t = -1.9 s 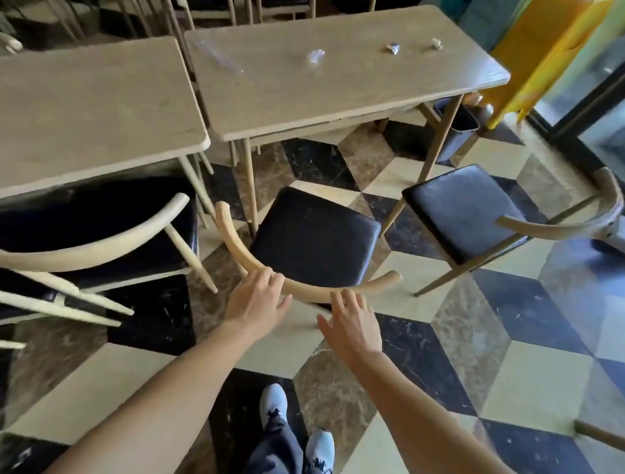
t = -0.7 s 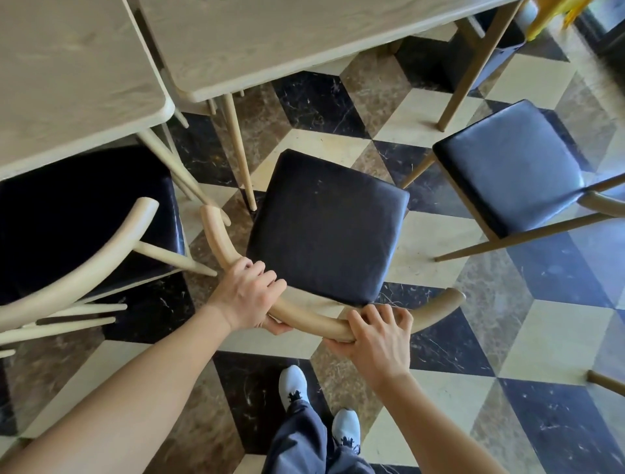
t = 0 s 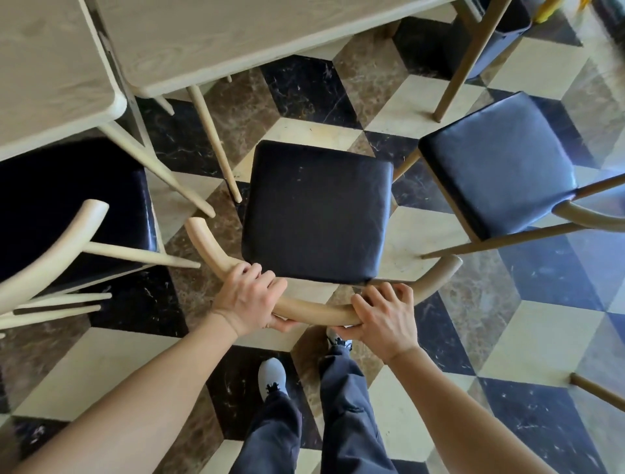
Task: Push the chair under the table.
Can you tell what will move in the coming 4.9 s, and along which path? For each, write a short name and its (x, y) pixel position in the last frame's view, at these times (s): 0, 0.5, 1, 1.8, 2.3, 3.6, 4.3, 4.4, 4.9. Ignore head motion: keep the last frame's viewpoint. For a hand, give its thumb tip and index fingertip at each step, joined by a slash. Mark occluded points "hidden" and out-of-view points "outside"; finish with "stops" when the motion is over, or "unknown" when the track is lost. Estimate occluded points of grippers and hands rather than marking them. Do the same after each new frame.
wooden chair with black seat: (317, 218) (332, 176) (312, 144) (306, 124) (296, 128) (293, 139) (289, 128) (282, 121) (282, 121)
left hand: (299, 313)/(270, 284) (326, 254)/(294, 236) (318, 211)/(286, 198) (316, 155)/(284, 150) (313, 138)/(280, 136) (311, 137)/(278, 139) (307, 141)/(289, 126) (311, 149)/(296, 134) (385, 260)/(375, 269)
right hand: (335, 318)/(363, 306) (364, 251)/(385, 240) (354, 210)/(375, 198) (349, 152)/(369, 139) (344, 128)/(361, 116) (340, 124)/(356, 114) (357, 129)/(351, 105) (368, 133)/(356, 112) (471, 248)/(449, 232)

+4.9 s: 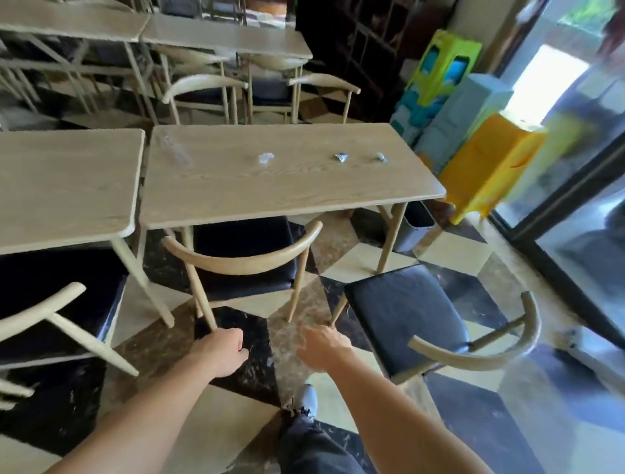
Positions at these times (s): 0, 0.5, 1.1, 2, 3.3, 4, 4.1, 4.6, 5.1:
wooden chair with black seat: (412, 323) (412, 323) (412, 323) (416, 315) (389, 290) (377, 258) (375, 252) (370, 248) (370, 245)
left hand: (249, 346)/(240, 351) (404, 353)/(393, 354) (537, 378)/(520, 369) (524, 363)/(491, 356) (455, 319)/(426, 311) (428, 264)/(400, 263) (421, 257)/(395, 255) (406, 250)/(385, 247) (405, 245)/(382, 244)
right hand: (306, 346)/(301, 336) (465, 372)/(462, 366) (615, 420)/(611, 408) (533, 361)/(527, 345) (473, 312)/(472, 307) (440, 262)/(443, 258) (436, 251)/(437, 251) (425, 241)/(424, 244) (422, 235)/(420, 241)

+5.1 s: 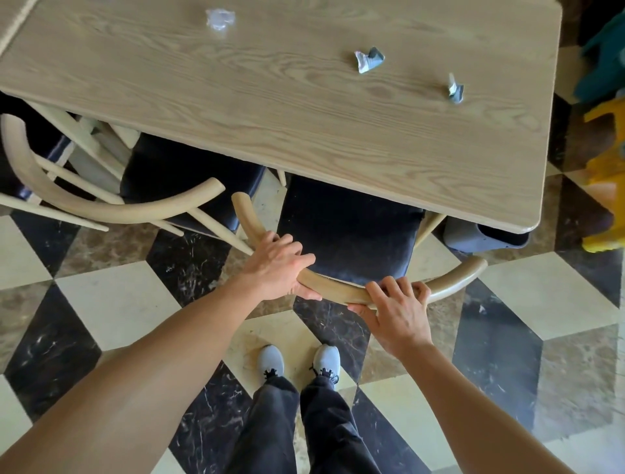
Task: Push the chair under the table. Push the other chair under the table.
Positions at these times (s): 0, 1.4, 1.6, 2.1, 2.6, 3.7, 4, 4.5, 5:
wooden chair with black seat: (349, 235) (352, 225) (352, 227) (332, 227) stops
left hand: (319, 293)/(301, 263) (326, 275)/(305, 248) (324, 277)/(306, 241) (147, 231)/(134, 198) (101, 223)/(90, 207) (145, 207)/(140, 206) (278, 231)/(264, 224) (544, 363)/(522, 332) outside
right hand: (356, 297)/(370, 295) (357, 280)/(378, 275) (356, 280)/(375, 269) (205, 245)/(209, 215) (129, 216)/(143, 203) (233, 238)/(235, 234) (380, 294)/(375, 292) outside/(624, 421) outside

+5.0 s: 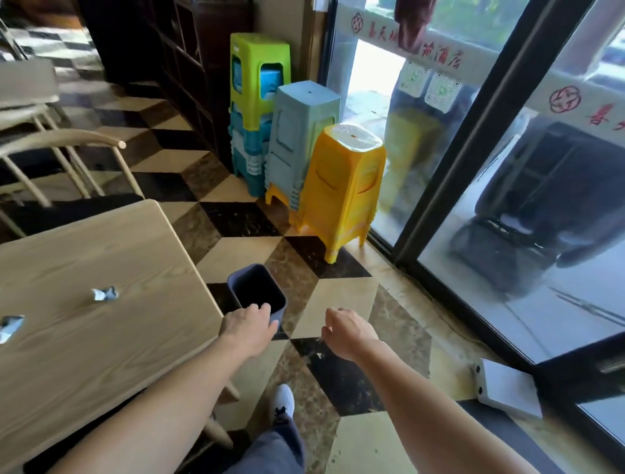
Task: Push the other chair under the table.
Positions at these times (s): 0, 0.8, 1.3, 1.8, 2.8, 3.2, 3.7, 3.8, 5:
wooden chair with black seat: (70, 200) (70, 200) (70, 200) (70, 200) (70, 200) (70, 200) (70, 200) (70, 200) (87, 201)
left hand: (277, 316)/(265, 316) (307, 170)/(297, 173) (291, 131)/(280, 134) (235, 101)/(224, 101) (112, 96)/(111, 104) (66, 106)/(64, 115) (80, 127)/(87, 133) (85, 127)/(91, 133) (78, 141)/(97, 151)
right hand: (325, 323)/(329, 322) (337, 180)/(337, 177) (308, 128)/(306, 126) (263, 98)/(262, 98) (122, 87)/(120, 90) (72, 92)/(68, 95) (49, 115)/(43, 122) (51, 120)/(38, 126) (61, 143)/(52, 153)

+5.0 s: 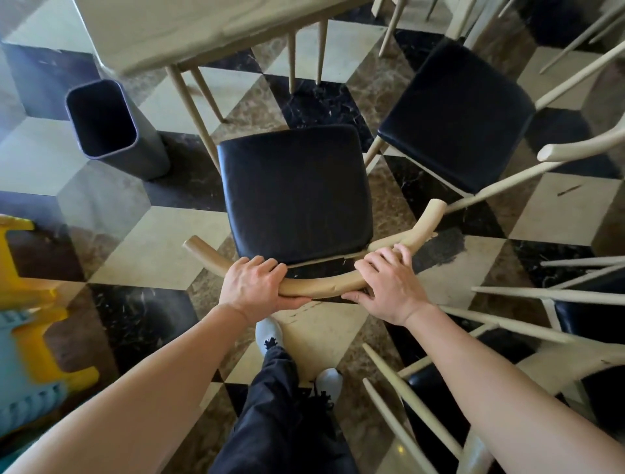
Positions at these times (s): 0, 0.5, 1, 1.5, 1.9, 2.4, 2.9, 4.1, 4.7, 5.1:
wooden chair with black seat: (296, 198) (292, 173) (290, 131) (277, 113) (278, 113) (281, 109) (275, 106) (313, 83) stops
left hand: (309, 294)/(276, 282) (296, 252)/(264, 239) (310, 176)/(273, 174) (288, 122)/(250, 129) (289, 114)/(254, 118) (302, 103)/(267, 113) (293, 108)/(262, 114) (614, 142)/(599, 142) outside outside
right hand: (345, 289)/(362, 275) (334, 251)/(347, 235) (345, 166)/(355, 162) (319, 117)/(332, 119) (323, 105)/(333, 103) (335, 97)/(343, 94) (325, 101)/(331, 94) outside outside outside

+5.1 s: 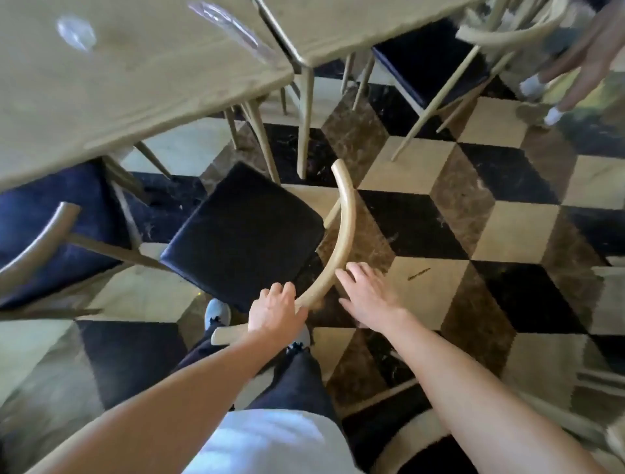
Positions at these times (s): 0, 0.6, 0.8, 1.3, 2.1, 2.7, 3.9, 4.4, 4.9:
wooden chair with black seat: (246, 239) (246, 241) (245, 239) (224, 221) (186, 187) (191, 171) (170, 165) (164, 163) (112, 182)
left hand: (303, 300)/(291, 293) (316, 299)/(296, 300) (314, 298)/(296, 298) (274, 286)/(249, 283) (189, 233)/(181, 227) (182, 211)/(174, 209) (179, 217)/(168, 214) (153, 222)/(153, 215) outside/(2, 261)
right hand: (339, 296)/(336, 266) (338, 273)/(334, 252) (341, 272)/(337, 252) (304, 260)/(305, 240) (229, 218)/(245, 206) (218, 201)/(237, 194) (216, 205)/(237, 201) (213, 207)/(226, 193) (88, 242)/(102, 241)

